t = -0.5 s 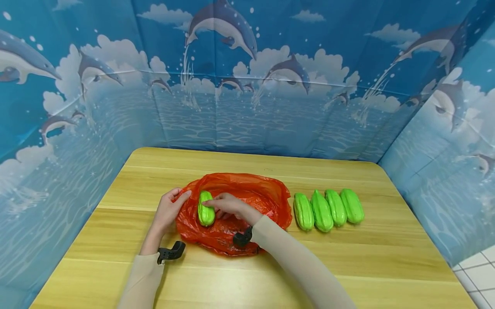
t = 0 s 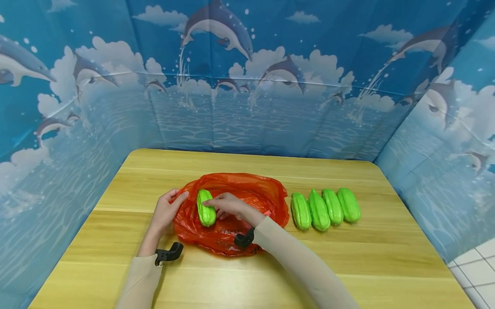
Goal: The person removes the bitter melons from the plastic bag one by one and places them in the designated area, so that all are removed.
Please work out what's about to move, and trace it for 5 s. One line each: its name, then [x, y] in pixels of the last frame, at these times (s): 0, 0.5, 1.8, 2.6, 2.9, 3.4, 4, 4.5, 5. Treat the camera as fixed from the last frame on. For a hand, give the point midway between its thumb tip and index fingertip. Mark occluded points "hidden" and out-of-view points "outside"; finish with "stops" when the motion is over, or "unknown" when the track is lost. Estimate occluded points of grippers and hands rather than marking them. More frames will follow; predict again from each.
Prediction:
green bitter melon: [206, 208] [209, 206] [222, 197] [244, 183] [254, 177] [274, 171] [297, 168] [319, 171] [338, 175]
right hand: [214, 207] [216, 203] [230, 192] [253, 177] [263, 171] [283, 166] [307, 163] [328, 165] [347, 170]

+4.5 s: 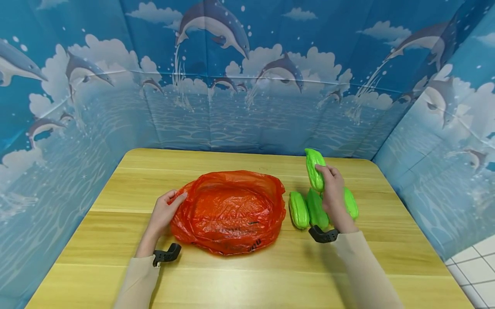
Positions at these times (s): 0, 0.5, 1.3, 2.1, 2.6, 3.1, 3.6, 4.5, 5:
green bitter melon: [316, 170] [336, 174] [353, 182] [364, 191] [363, 196] [361, 197] stops
right hand: [326, 164] [345, 169] [364, 176] [377, 187] [375, 192] [374, 194] stops

